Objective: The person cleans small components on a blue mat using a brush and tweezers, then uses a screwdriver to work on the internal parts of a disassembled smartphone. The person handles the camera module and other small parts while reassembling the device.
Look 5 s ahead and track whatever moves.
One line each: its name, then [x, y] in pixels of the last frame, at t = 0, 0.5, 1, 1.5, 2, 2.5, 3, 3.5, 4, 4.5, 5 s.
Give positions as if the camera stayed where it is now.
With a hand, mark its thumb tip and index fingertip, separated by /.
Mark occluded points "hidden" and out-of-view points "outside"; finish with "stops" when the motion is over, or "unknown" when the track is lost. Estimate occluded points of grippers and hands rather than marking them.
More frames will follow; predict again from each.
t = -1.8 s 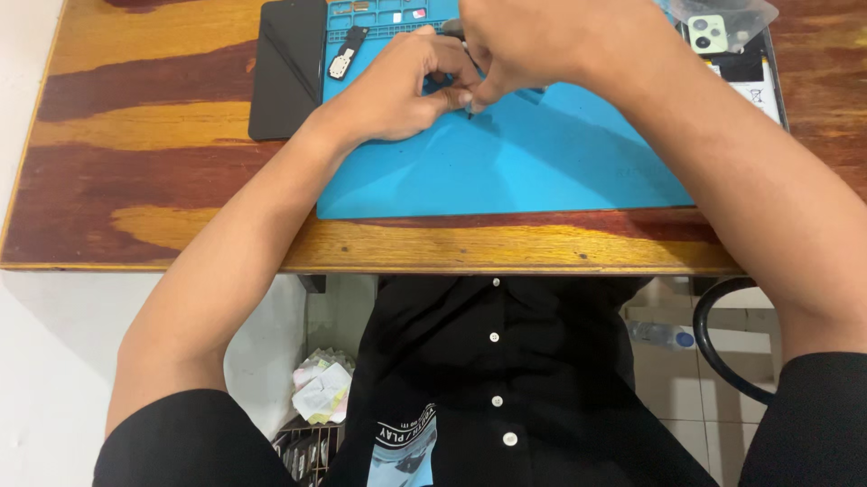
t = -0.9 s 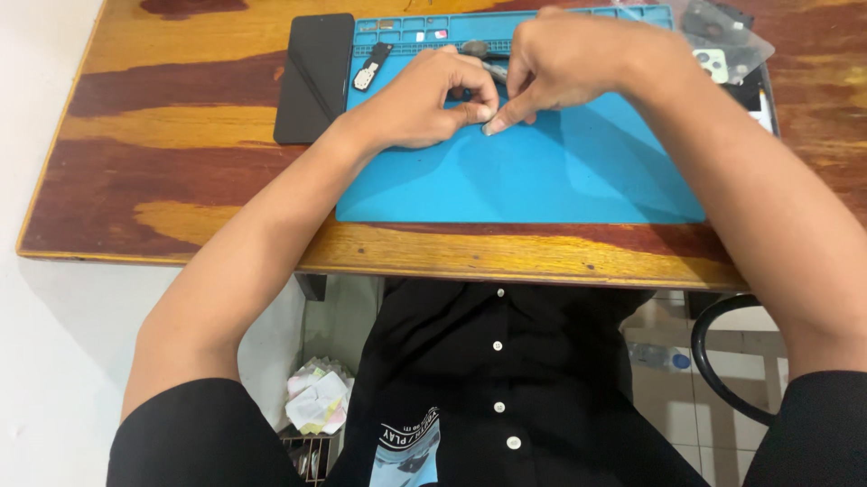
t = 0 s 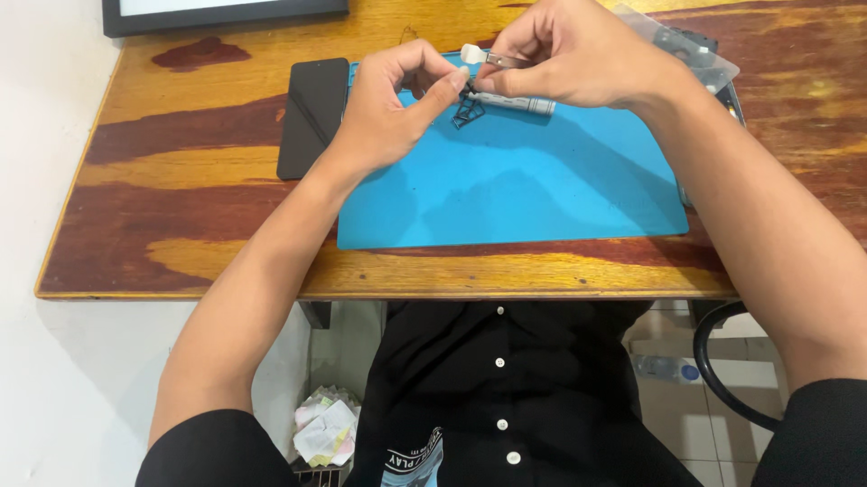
flat metal pry tool: [499, 60] [498, 61] [491, 58] [484, 51] [484, 42] [488, 39] [486, 41] [492, 72] [493, 110] [508, 132] [512, 139]
tiny black button strip: [469, 84] [471, 86] [467, 79] [462, 68] [465, 62] [466, 59] [465, 64] [476, 95] [475, 133] [474, 154] [479, 155]
left hand: [463, 81]/[457, 90] [465, 82]/[459, 91] [459, 73]/[457, 79] [453, 64]/[460, 62] [456, 66]/[458, 65] [453, 63]/[456, 62] [455, 69]/[453, 69] [463, 96]/[462, 87] [468, 139]/[462, 130] [454, 161]/[461, 152] [458, 164]/[467, 156]
right hand: [495, 87]/[487, 83] [491, 88]/[481, 80] [481, 82]/[487, 85] [475, 75]/[478, 89] [476, 67]/[495, 84] [478, 65]/[491, 78] [480, 70]/[480, 76] [488, 97]/[488, 107] [483, 134]/[484, 134] [526, 144]/[498, 137] [526, 149]/[497, 147]

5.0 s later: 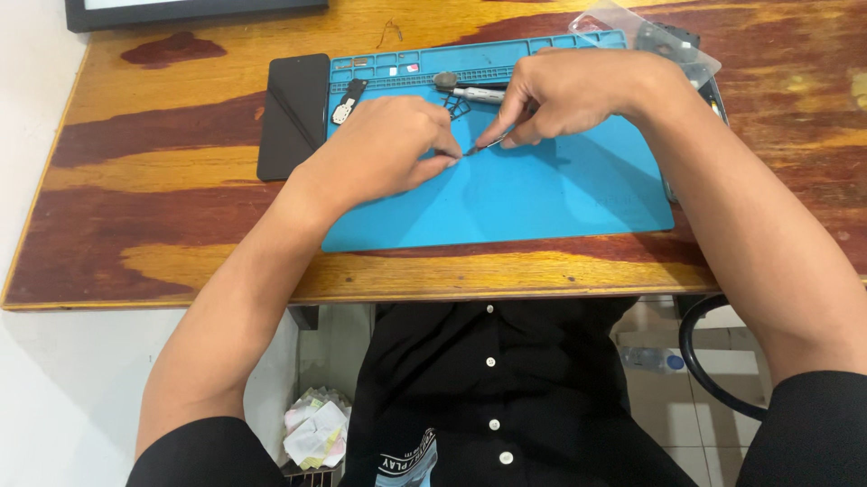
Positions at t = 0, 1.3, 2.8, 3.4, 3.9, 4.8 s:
right hand: [513, 148]/[484, 147] [509, 140]/[481, 137] [482, 156]/[511, 134] [478, 158]/[505, 134] [477, 155]/[507, 135] [480, 151]/[517, 139]

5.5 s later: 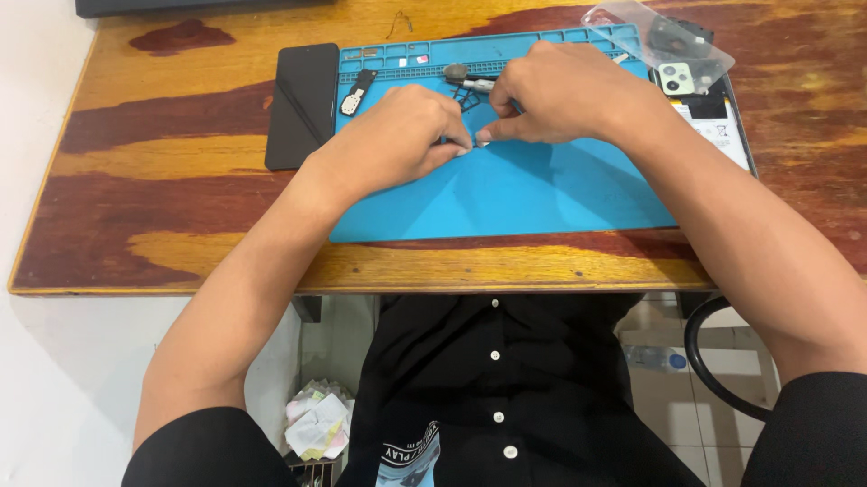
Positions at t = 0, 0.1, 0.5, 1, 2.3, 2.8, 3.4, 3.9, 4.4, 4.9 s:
right hand: [491, 142]/[531, 131] [488, 147]/[522, 138] [489, 143]/[520, 134] [487, 142]/[521, 133] [489, 150]/[516, 126] [489, 145]/[521, 127] [487, 149]/[517, 127] [486, 154]/[515, 120] stops

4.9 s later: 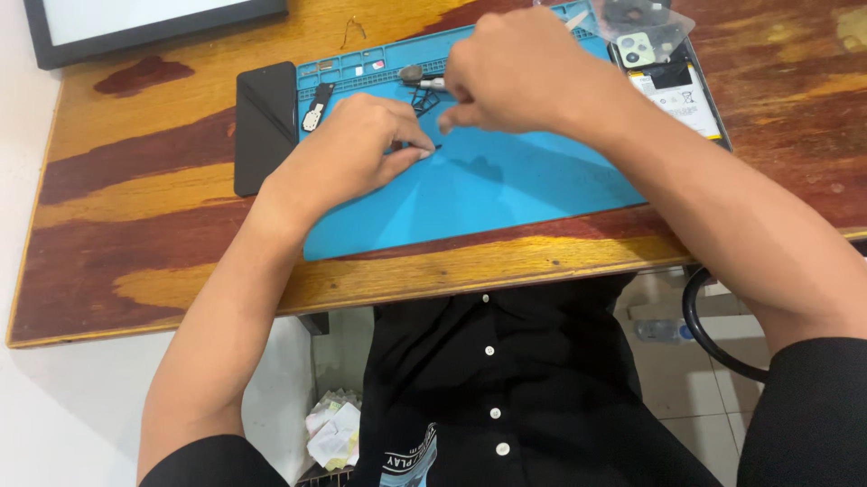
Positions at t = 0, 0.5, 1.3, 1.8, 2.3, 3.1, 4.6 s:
flat metal pry tool: [469, 108] [457, 121] [457, 96] [434, 78] [432, 102] hidden hidden
tiny black button strip: [438, 147] [431, 150] [415, 131] [411, 102] [408, 121] [383, 58] [398, 74]
left hand: [422, 158]/[426, 146] [415, 159]/[419, 149] [413, 134]/[403, 123] [405, 104]/[407, 74] [401, 117]/[412, 77] [383, 60]/[370, 31] [384, 75]/[385, 69]
right hand: [451, 129]/[477, 106] [458, 150]/[471, 114] [470, 111]/[470, 97] [441, 101]/[445, 91] [434, 122]/[432, 106] [400, 57]/[409, 73] [408, 62]/[413, 72]

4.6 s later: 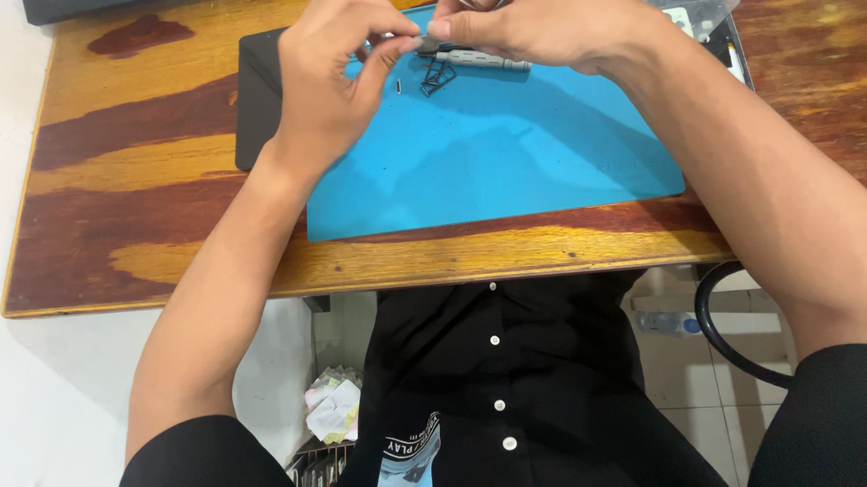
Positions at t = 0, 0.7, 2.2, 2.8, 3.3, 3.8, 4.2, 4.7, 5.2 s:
flat metal pry tool: hidden [463, 52] [473, 84] [477, 73] [471, 90] [483, 73] [474, 90] [480, 80] [479, 85]
tiny black button strip: [423, 37] [426, 95] [437, 111] [438, 112] [439, 116] [441, 114] stops
left hand: [408, 36]/[411, 29] [412, 103]/[414, 93] [404, 121]/[403, 123] [404, 124]/[401, 126] [407, 122]/[406, 123] [408, 124]/[404, 125] [407, 122]/[408, 121] [409, 124]/[402, 130] [429, 116]/[406, 132]
right hand: [436, 24]/[439, 36] [458, 72]/[473, 67] [497, 94]/[458, 94] [477, 89]/[452, 78] [478, 103]/[451, 98] [483, 86]/[456, 77] [482, 103]/[447, 100] [483, 94]/[454, 91] [480, 98]/[446, 93]

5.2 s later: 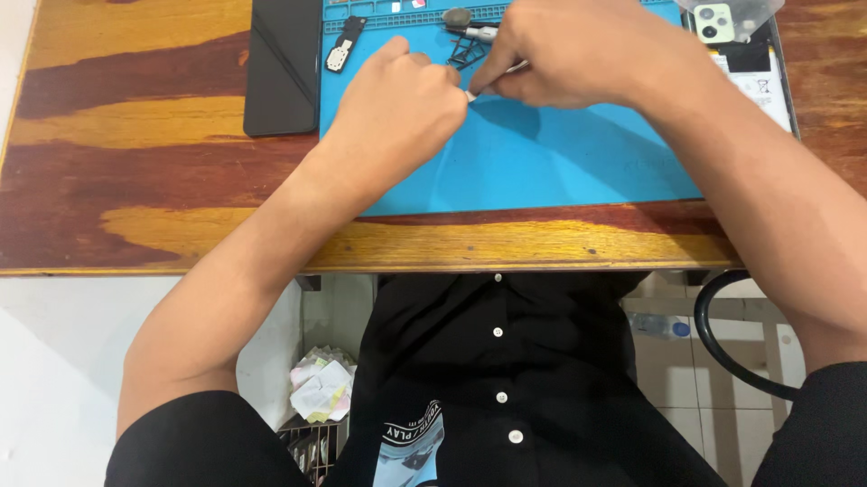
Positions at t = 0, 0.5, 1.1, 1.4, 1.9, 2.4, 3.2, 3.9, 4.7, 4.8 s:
flat metal pry tool: [507, 73] [509, 68] [515, 67] [512, 68] [506, 74] [518, 58] [521, 52] [536, 31] [526, 69] [523, 95]
tiny black button strip: [469, 103] [468, 98] [469, 97] [466, 98] [466, 101] [464, 99] [466, 97] [470, 93] [452, 43] [449, 48]
left hand: [451, 102]/[425, 116] [436, 110]/[430, 117] [435, 108]/[429, 116] [439, 103]/[432, 114] [434, 104]/[428, 112] [431, 99]/[426, 108] [438, 96]/[436, 101] [462, 96]/[449, 86] [444, 46]/[441, 40] [443, 50]/[438, 45]
right hand: [507, 87]/[471, 78] [501, 89]/[475, 81] [499, 87]/[478, 75] [505, 87]/[480, 78] [511, 90]/[483, 82] [499, 81]/[481, 70] [506, 70]/[490, 56] [521, 45]/[508, 34] [502, 96]/[470, 92] [532, 115]/[501, 114]

